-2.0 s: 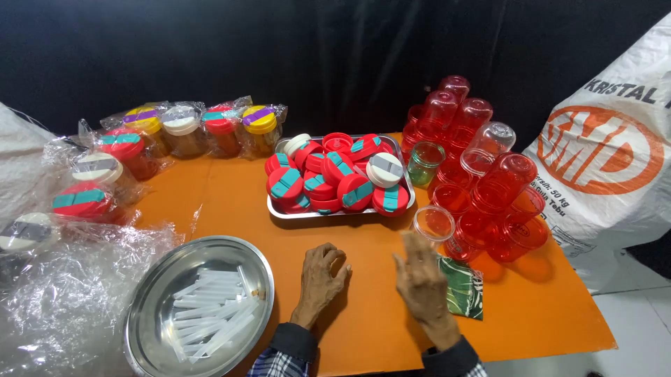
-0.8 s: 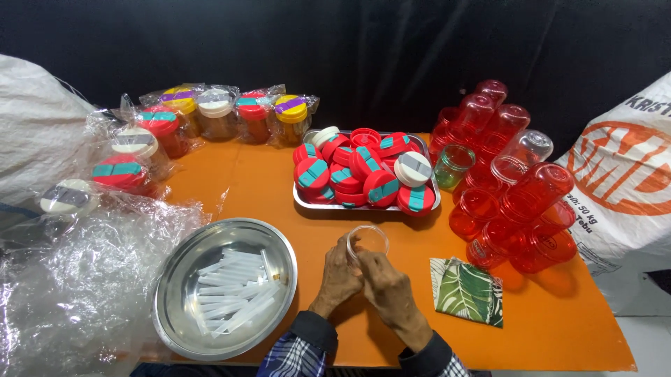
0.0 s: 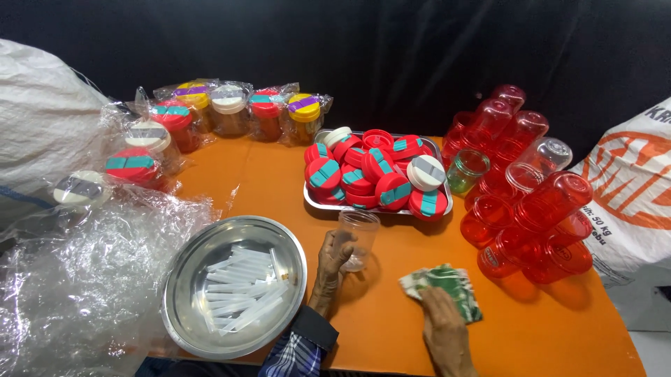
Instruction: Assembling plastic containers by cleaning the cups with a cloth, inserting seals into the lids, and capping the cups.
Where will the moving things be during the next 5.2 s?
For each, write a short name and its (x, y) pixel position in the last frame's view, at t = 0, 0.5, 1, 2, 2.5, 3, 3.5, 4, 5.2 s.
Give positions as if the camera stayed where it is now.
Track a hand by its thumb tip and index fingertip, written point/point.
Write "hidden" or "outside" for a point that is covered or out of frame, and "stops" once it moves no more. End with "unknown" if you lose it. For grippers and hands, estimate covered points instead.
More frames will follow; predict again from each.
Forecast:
clear plastic cup: (356, 240) (366, 242) (357, 254) (352, 256) (350, 260) (349, 258) (351, 255) (355, 257) (344, 243)
green leaf-print cloth: (445, 290) (434, 238) (360, 255) (352, 254) (348, 256) (347, 257) (348, 256) (356, 256) (362, 262)
left hand: (350, 246)/(349, 237) (351, 246)/(352, 235) (341, 237)/(351, 227) (336, 233)/(342, 233) (323, 231)/(340, 235) (325, 230)/(346, 244) (327, 234)/(348, 235) (328, 238)/(349, 233) (331, 232)/(343, 225)
right hand: (429, 311)/(422, 292) (449, 248)/(455, 245) (351, 300)/(341, 260) (339, 300)/(332, 251) (339, 299)/(326, 250) (345, 290)/(333, 244) (349, 284)/(333, 240) (338, 288)/(336, 248) (355, 288)/(348, 268)

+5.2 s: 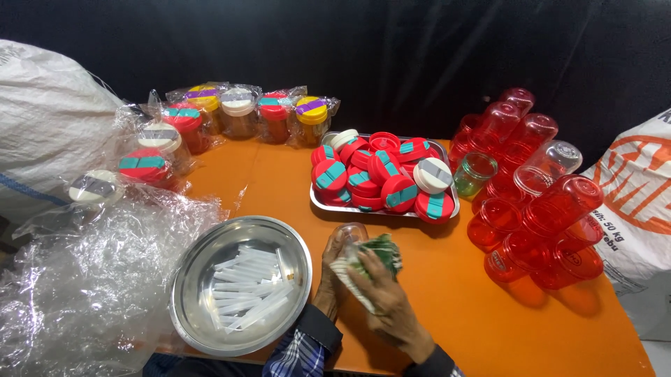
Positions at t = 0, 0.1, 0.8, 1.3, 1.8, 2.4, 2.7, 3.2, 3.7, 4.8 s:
clear plastic cup: (351, 245) (350, 243) (357, 260) (353, 254) (353, 246) (356, 247) (362, 258) (352, 248) (348, 243) (369, 246)
green leaf-print cloth: (369, 264) (363, 258) (378, 238) (374, 244) (375, 251) (380, 251) (386, 252) (411, 269) (437, 279) (442, 281)
left hand: (338, 234)/(350, 228) (339, 236)/(354, 229) (344, 235)/(369, 226) (343, 244)/(361, 231) (338, 236)/(361, 231) (341, 239)/(365, 235) (362, 250)/(362, 232) (337, 235)/(343, 237) (322, 233)/(345, 230) (345, 236)/(359, 236)
right hand: (361, 290)/(354, 270) (359, 282)/(344, 259) (365, 260)/(361, 233) (361, 278)/(353, 249) (359, 284)/(353, 256) (359, 279)/(357, 252) (388, 254)/(368, 238) (415, 279)/(404, 285) (399, 300)/(419, 269) (361, 266)/(395, 219)

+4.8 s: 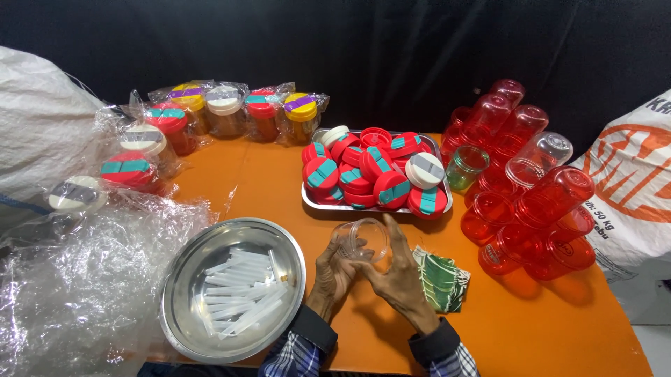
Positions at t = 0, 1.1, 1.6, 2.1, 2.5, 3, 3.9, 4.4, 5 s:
clear plastic cup: (363, 243) (384, 234) stops
green leaf-print cloth: (441, 281) (441, 281) (441, 281) (441, 281) (441, 281) (441, 281) (441, 281) (424, 280) (359, 279)
white lid with grey stripe: (425, 170) (425, 170) (426, 170) (424, 169) (430, 169) (439, 185) (350, 294) (345, 285) (344, 292)
left hand: (337, 234)/(352, 233) (385, 265)/(364, 229) (370, 260)/(362, 228) (362, 261)/(362, 230) (362, 260)/(363, 230) (350, 243)/(351, 229) (319, 273)/(356, 270) (316, 267)/(346, 258) (323, 271)/(354, 266)
right hand: (354, 265)/(388, 215) (377, 242)/(398, 206) (415, 193)/(434, 155) (413, 187)/(430, 153) (418, 188)/(440, 152) (451, 196)/(438, 167) (407, 278)/(362, 311) (414, 309)/(410, 282) (349, 314)/(358, 286)

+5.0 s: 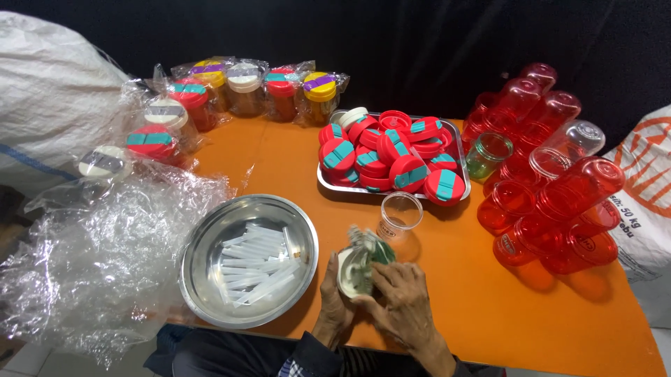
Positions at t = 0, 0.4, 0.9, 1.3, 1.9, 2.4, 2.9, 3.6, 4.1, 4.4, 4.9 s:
green leaf-print cloth: (369, 259) (358, 293) (360, 274) (394, 259) (356, 277) (357, 275) (357, 259) (398, 269) (378, 258) (383, 272) (350, 298)
white lid with grey stripe: (353, 273) (361, 268) (356, 264) (353, 277) (358, 270) (355, 268) (357, 281) (354, 269) (358, 279) (357, 277) (366, 262)
left hand: (333, 252)/(365, 248) (332, 251)/(370, 250) (340, 257)/(367, 251) (326, 254)/(355, 255) (336, 251)/(369, 256) (327, 251)/(354, 257) (338, 249)/(355, 238) (333, 259)/(351, 247) (342, 274)/(367, 259) (344, 272)/(370, 253) (337, 249)/(366, 263)
right hand: (357, 295)/(367, 268) (348, 344)/(348, 285) (368, 284)/(370, 273) (396, 266)/(400, 267) (341, 331)/(347, 283) (365, 299)/(347, 284) (362, 275)/(366, 257) (400, 275)/(405, 258) (386, 270)/(386, 245) (373, 278)/(383, 251) (349, 312)/(352, 284)

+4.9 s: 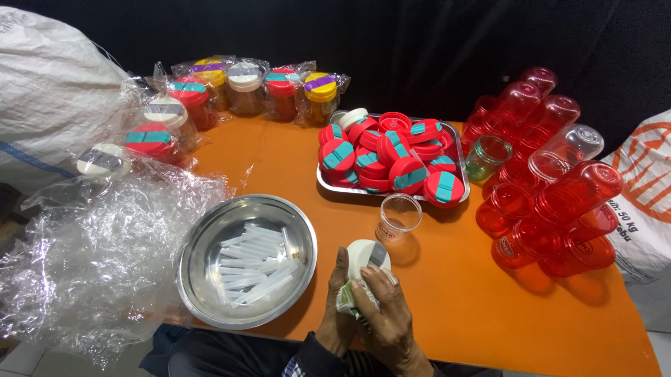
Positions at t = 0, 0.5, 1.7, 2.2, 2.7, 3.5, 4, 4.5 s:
green leaf-print cloth: (353, 298) (382, 249) (354, 282) (363, 271) (365, 247) (359, 249) (413, 264) (437, 253)
white lid with grey stripe: (368, 263) (365, 283) (364, 268) (349, 264) (359, 287) (351, 287) (349, 266) (353, 257)
left hand: (339, 249)/(367, 264) (337, 262)/(369, 258) (338, 262)/(373, 260) (316, 259)/(365, 242) (328, 269)/(360, 252) (328, 265)/(354, 253) (325, 253)/(345, 247) (350, 245)/(351, 237)
right hand: (351, 313)/(354, 284) (380, 257)/(366, 241) (353, 314)/(347, 280) (379, 305)/(379, 277) (387, 266)/(377, 239) (384, 274)/(374, 250) (436, 300)/(437, 268) (418, 272)/(461, 242)

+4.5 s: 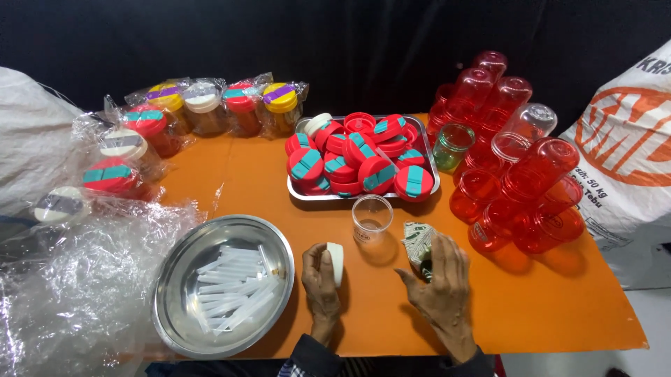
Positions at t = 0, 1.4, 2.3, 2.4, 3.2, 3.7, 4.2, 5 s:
clear plastic cup: (371, 220) (413, 225) stops
green leaf-print cloth: (419, 247) (446, 258) stops
white lid with grey stripe: (333, 265) (348, 238) (345, 240) stops
short translucent plastic straw: hidden hidden hidden hidden hidden hidden (336, 226) (354, 227)
left hand: (324, 255)/(326, 246) (374, 246)/(339, 222) (371, 243)/(339, 224) (354, 250)/(343, 238) (255, 290)/(248, 271) (251, 286)/(248, 275) (260, 267)/(265, 248) (360, 252)/(342, 233)
right hand: (396, 272)/(434, 236) (386, 236)/(444, 207) (401, 251)/(444, 222) (404, 261)/(426, 232) (263, 272)/(262, 264) (256, 268)/(251, 252) (335, 232)/(332, 229) (351, 233)/(349, 224)

